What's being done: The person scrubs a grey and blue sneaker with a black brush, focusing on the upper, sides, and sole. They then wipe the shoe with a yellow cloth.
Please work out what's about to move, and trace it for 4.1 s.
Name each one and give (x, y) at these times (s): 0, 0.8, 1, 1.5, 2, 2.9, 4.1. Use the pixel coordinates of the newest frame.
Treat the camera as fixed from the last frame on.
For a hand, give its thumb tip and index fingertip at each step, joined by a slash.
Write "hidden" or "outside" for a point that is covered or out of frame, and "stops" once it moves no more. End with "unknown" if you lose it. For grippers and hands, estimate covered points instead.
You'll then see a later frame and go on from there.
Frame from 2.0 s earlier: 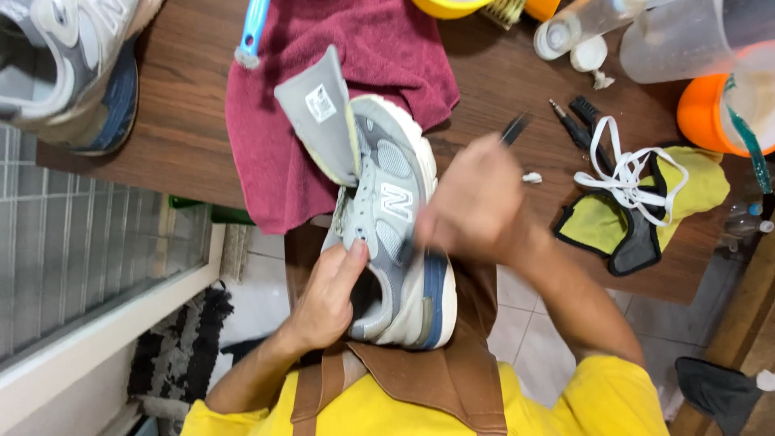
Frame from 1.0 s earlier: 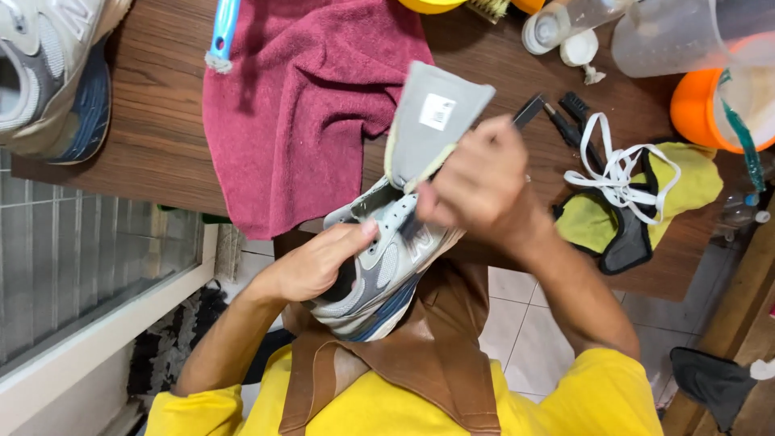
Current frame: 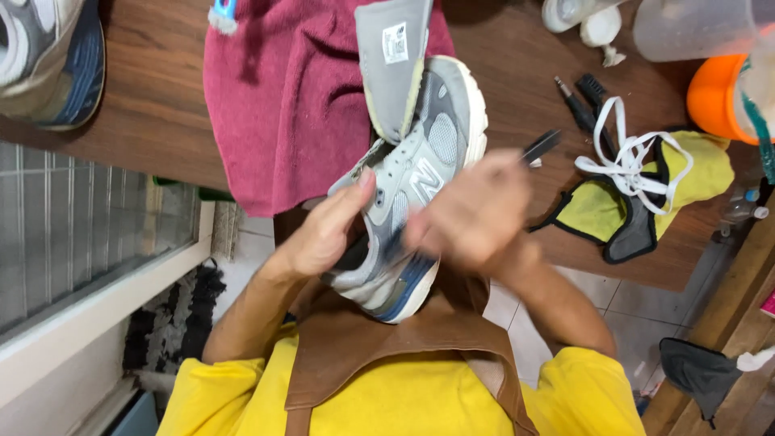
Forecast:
black brush: (472, 194) (518, 168) (503, 173) (500, 151) (514, 145) (511, 126) (468, 178)
left hand: (360, 182)/(390, 208) (376, 174)/(416, 164) (400, 259)/(408, 171) (403, 245)/(429, 194) (399, 245)/(421, 201) (395, 245)/(413, 192) (394, 247)/(415, 190)
right hand: (413, 201)/(439, 224) (476, 152)/(500, 178) (466, 157)/(488, 188) (455, 163)/(479, 180) (483, 152)/(498, 177) (462, 120)/(491, 140) (413, 182)/(445, 209)

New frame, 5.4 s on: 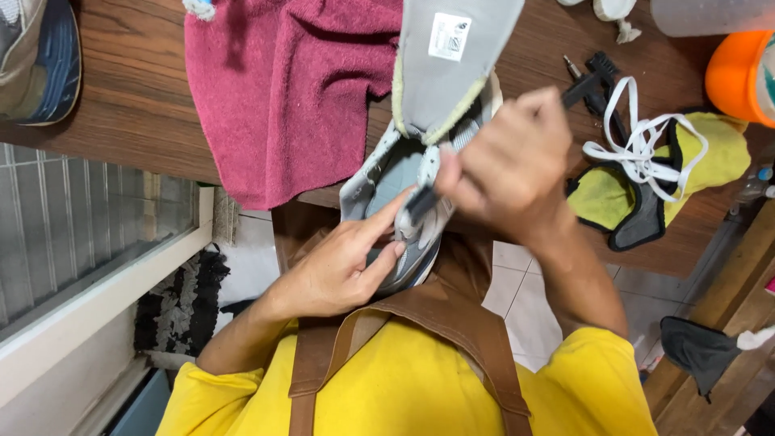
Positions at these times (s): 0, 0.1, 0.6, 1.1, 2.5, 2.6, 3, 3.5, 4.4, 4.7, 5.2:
black brush: (499, 145) (468, 195) (486, 176) (482, 170) (473, 182) (503, 136) (484, 180) (526, 137) (491, 165) (520, 151) (551, 116)
left hand: (401, 246)/(417, 182) (398, 250)/(419, 188) (400, 249)/(417, 186) (397, 248)/(416, 186) (389, 246)/(411, 189) (392, 242)/(403, 189) (390, 238)/(409, 184) (390, 239)/(403, 185) (419, 236)/(439, 164) (434, 232)/(453, 186) (429, 239)/(444, 185)
right hand: (454, 143)/(477, 172) (406, 210)/(450, 228) (448, 173)/(467, 200) (440, 171)/(459, 201) (415, 177)/(446, 208) (464, 123)/(479, 166) (430, 187)/(455, 210) (470, 143)/(492, 170) (449, 161)/(454, 183) (492, 145)/(486, 184) (504, 98)/(518, 133)

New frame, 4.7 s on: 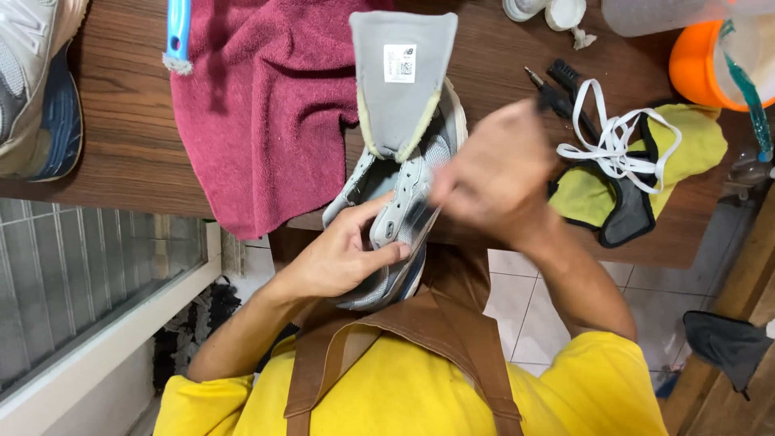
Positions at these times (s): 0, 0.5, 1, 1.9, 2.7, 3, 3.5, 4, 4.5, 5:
grey and blue sneaker: (403, 194) (407, 202) (404, 206) (408, 213) (396, 205) (396, 197) stops
black brush: (481, 160) (509, 124) (473, 157) (511, 121) (486, 161) (502, 135) (485, 118) (512, 118) (494, 142) (458, 176)
left hand: (412, 243)/(427, 198) (408, 250)/(419, 198) (404, 258)/(409, 184) (391, 282)/(412, 204) (381, 277)/(410, 195) (383, 269)/(405, 218) (377, 266)/(396, 218) (376, 268)/(396, 219) (366, 268)/(403, 212) (367, 269)/(409, 216)
right hand: (453, 157)/(454, 193) (462, 113)/(482, 142) (430, 169)/(447, 193) (434, 129)/(473, 155) (438, 165)/(450, 194) (456, 139)/(476, 164) (428, 121)/(454, 154) (449, 110)/(480, 145) (438, 144)/(468, 167) (406, 189)/(435, 210)

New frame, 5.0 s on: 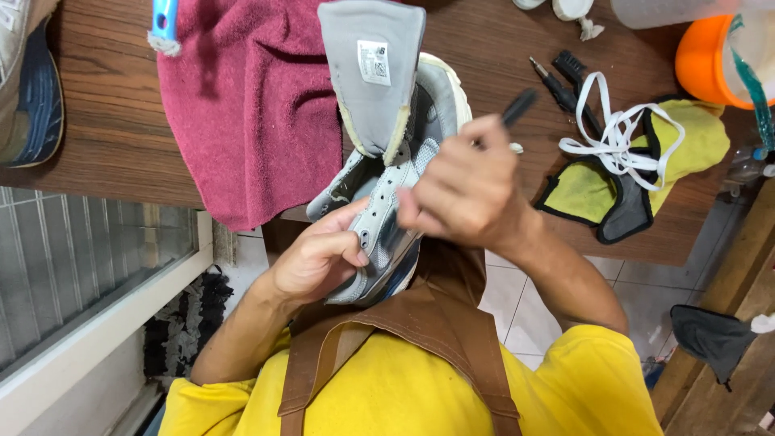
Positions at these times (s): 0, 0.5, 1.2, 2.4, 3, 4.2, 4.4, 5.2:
grey and blue sneaker: (394, 190) (398, 191) (400, 193) (382, 181) stops
black brush: (460, 170) (498, 135) (498, 122) (442, 165) (446, 188) (467, 188) (435, 223) (458, 194)
left hand: (364, 263)/(407, 209) (367, 264)/(412, 203) (369, 261)/(413, 195) (349, 232)/(388, 169) (341, 232)/(383, 173) (335, 235)/(373, 165) stops
right hand: (406, 182)/(435, 204) (448, 141)/(480, 172) (437, 137)/(471, 157) (392, 196)/(417, 213) (400, 184)/(421, 214) (434, 176)/(445, 203) (405, 216)/(420, 238) (418, 180)/(434, 211)

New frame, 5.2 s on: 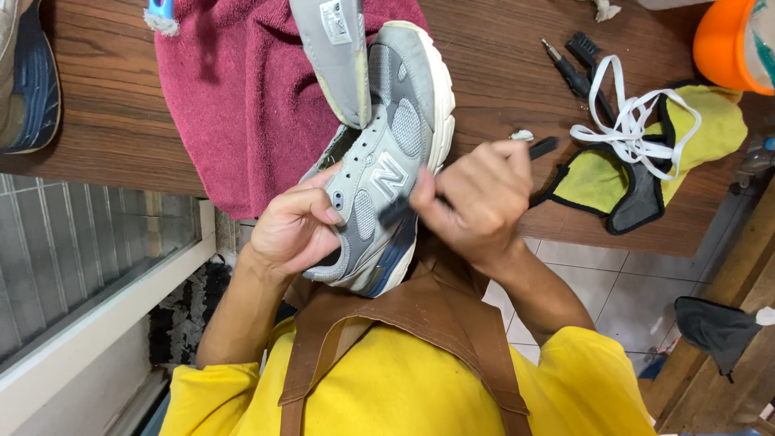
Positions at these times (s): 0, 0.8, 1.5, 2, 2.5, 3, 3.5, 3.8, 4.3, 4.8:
grey and blue sneaker: (381, 170) (375, 168) (380, 171) (381, 168) (386, 170) (392, 170) (392, 174) (384, 204) (380, 221) (378, 229)
black brush: (466, 182) (452, 182) (429, 201) (469, 173) (457, 161) (527, 101) (464, 159) (543, 102) (497, 109) (456, 179)
left hand: (337, 220)/(375, 154) (327, 215)/(368, 148) (336, 215)/(379, 151) (339, 216)/(374, 150) (343, 215)/(391, 162) (351, 217)/(399, 161) (358, 211)/(394, 141) (350, 226)/(412, 181) (361, 228)/(416, 213) (368, 222)/(415, 191)
right hand: (426, 168)/(442, 200) (410, 180)/(429, 203) (381, 207)/(406, 225) (423, 169)/(447, 191) (419, 169)/(441, 191) (472, 113)/(504, 141) (414, 179)/(442, 188) (471, 102)/(527, 137) (455, 102)/(486, 136) (405, 211)/(438, 213)

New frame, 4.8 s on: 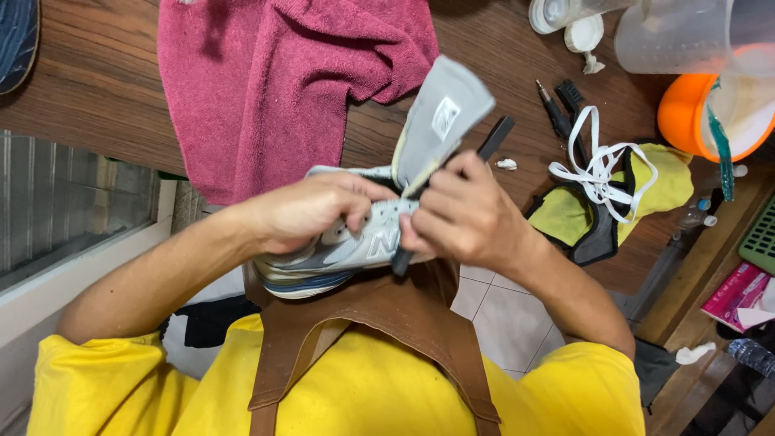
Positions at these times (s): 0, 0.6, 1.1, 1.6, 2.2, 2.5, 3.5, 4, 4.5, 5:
grey and blue sneaker: (367, 234) (375, 232) (382, 226) (429, 215) (435, 201) (428, 195) (410, 183) (389, 158) (387, 163) (363, 156)
black brush: (453, 196) (460, 205) (526, 161) (487, 248) (506, 246) (464, 263) (477, 226) (473, 228) (482, 221) (464, 219)
left hand: (359, 226)/(406, 202) (359, 220)/(404, 192) (359, 209)/(399, 184) (281, 156)/(404, 191) (398, 229)/(420, 237) (404, 209)/(445, 220) (372, 222)/(397, 225) (328, 199)/(381, 175) (349, 237)/(381, 206) (361, 241)/(380, 226)
right hand: (401, 219)/(430, 226) (410, 218)/(424, 221) (484, 146)/(499, 179) (417, 265)/(392, 240) (482, 262)/(468, 214) (427, 282)/(417, 249) (453, 221)/(441, 205) (440, 229)/(431, 230) (451, 209)/(457, 189) (448, 215)/(454, 188)

